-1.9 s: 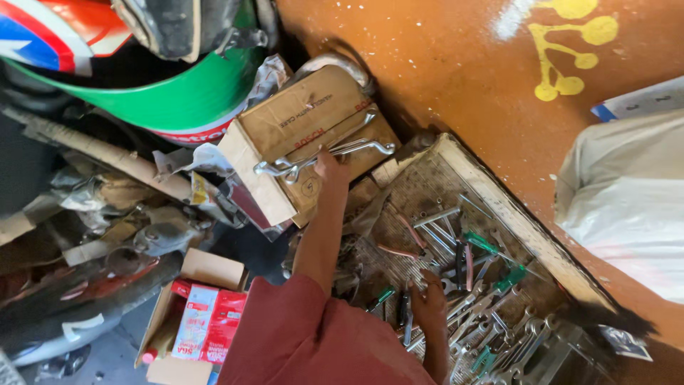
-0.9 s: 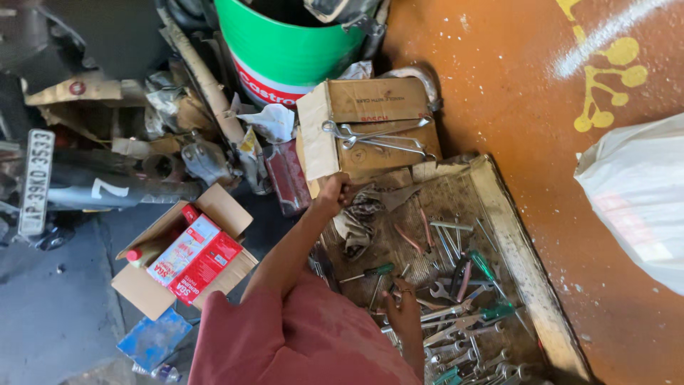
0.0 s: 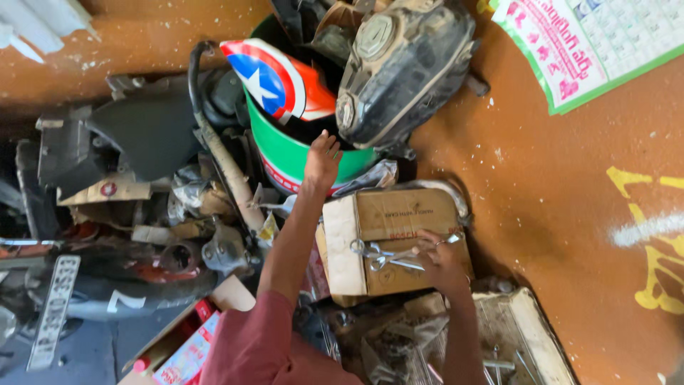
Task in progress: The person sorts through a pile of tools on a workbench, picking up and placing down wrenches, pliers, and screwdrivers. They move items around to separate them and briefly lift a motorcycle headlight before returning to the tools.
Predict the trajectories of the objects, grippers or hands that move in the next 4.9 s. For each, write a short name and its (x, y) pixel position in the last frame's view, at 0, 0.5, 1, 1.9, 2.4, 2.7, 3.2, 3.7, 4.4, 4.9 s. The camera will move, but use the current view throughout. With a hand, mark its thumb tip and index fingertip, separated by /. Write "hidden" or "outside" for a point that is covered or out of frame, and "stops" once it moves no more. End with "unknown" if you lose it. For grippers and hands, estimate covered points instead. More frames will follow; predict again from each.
dusty motorcycle headlight: (406, 73) (403, 75) (400, 77) (395, 133) stops
short steel socket tube: hidden hidden hidden (479, 349) (473, 342) (422, 353) outside outside outside outside
bunch of smaller ring spanners: hidden hidden hidden (489, 383) (489, 383) (489, 383) (457, 358) outside outside outside
left hand: (324, 127)/(328, 124) (338, 114)/(354, 107) (340, 133)/(336, 121) (418, 360)/(426, 335) (454, 347)/(454, 331) (413, 378)/(415, 362) outside/(415, 375) outside outside outside
right hand: (414, 249)/(419, 230) (478, 56)/(495, 41) (423, 264)/(429, 251) outside outside outside outside/(460, 380) outside outside outside

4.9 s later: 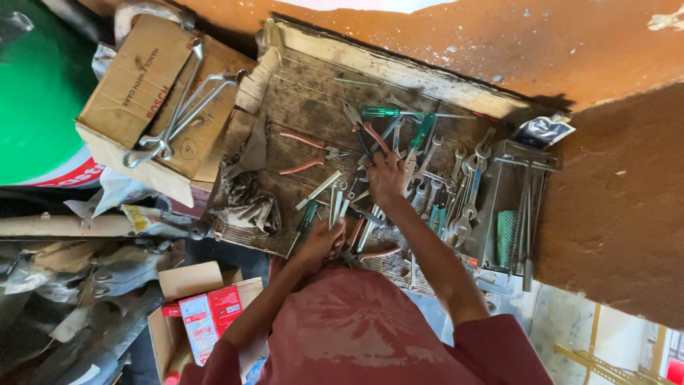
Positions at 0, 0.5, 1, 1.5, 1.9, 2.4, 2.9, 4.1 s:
bunch of smaller ring spanners: (338, 209) (269, 209) (192, 97) (196, 85) (194, 84) (178, 90) stops
long steel socket wrench: (369, 227) (369, 227) (369, 227) (369, 227) (369, 227) (369, 227) (369, 227) (344, 168)
left hand: (343, 220)/(343, 231) (278, 203)/(276, 187) (196, 124)/(185, 122) (186, 117)/(187, 106) (185, 114)/(181, 99) (294, 204)/(285, 183) (279, 204)/(268, 181) (339, 192)/(338, 186)
right hand: (373, 177)/(368, 167) (374, 188)/(377, 168) (376, 196)/(381, 175) (381, 207)/(386, 186) (379, 203)/(384, 182) (374, 206)/(398, 194) (379, 199)/(405, 184) (376, 187)/(404, 178)

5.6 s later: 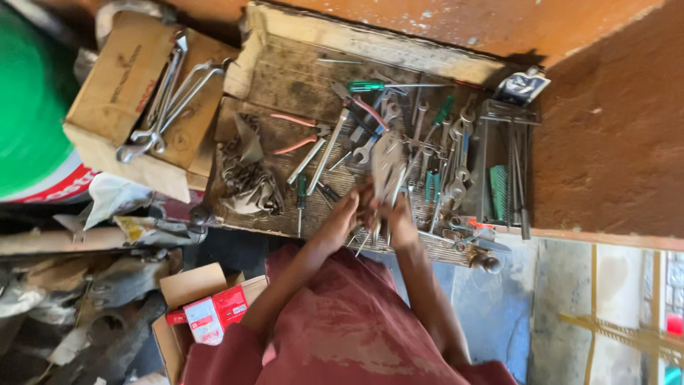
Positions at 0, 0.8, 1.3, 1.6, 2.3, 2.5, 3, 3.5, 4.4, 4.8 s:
short steel socket tube: (306, 160) (306, 160) (306, 160) (306, 160) (375, 200) (405, 276) hidden hidden hidden hidden
steel locking pliers: (385, 176) (334, 256) hidden hidden hidden hidden hidden hidden hidden hidden
pink-handled cutting pliers: (303, 132) (303, 132) (303, 132) (303, 132) (303, 132) (303, 132) (303, 132) (303, 132) (290, 141) (296, 116)
pliers with pink and black handles: (359, 107) (359, 107) (359, 107) (359, 107) (359, 107) (359, 107) (359, 107) (359, 107) (350, 101) (345, 137)
left hand: (357, 195)/(370, 196) (265, 331)/(266, 333) (275, 287)/(275, 292) (297, 201)/(299, 209) (367, 195)/(360, 201) (358, 211)/(350, 213) (302, 221)/(288, 222) (292, 168)/(289, 151) (289, 146)/(298, 150) (309, 139)/(285, 123)
right hand: (374, 203)/(372, 202) (330, 263)/(328, 260) (326, 202)/(320, 200) (321, 293)/(311, 288) (363, 219)/(366, 205) (385, 283)/(395, 274) (352, 230)/(347, 225) (326, 257)/(322, 252) (359, 135)/(363, 118) (339, 161)/(353, 152)

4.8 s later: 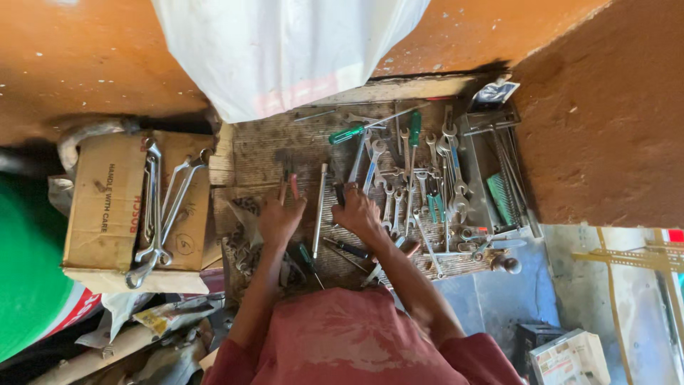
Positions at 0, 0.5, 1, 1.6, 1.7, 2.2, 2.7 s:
pink-handled cutting pliers: (289, 187) (353, 209) (373, 211) (392, 231) stops
pliers with pink and black handles: (342, 192) (358, 213) (355, 197) stops
long green-handled screwdriver: (363, 128) (363, 128) (359, 145) (403, 177) (436, 178) (523, 195) (525, 195)
left hand: (304, 196)/(275, 186) (362, 221)/(349, 205) (342, 140)/(335, 142) (401, 179)/(402, 177) (425, 200)/(423, 184) (398, 252)/(396, 238) (362, 220)/(361, 211)
right hand: (340, 209)/(349, 194) (350, 234)/(342, 224) (380, 214)/(382, 204) (392, 201)/(399, 179) (428, 198)/(439, 179) (518, 206)/(524, 199) (406, 188)/(401, 186)

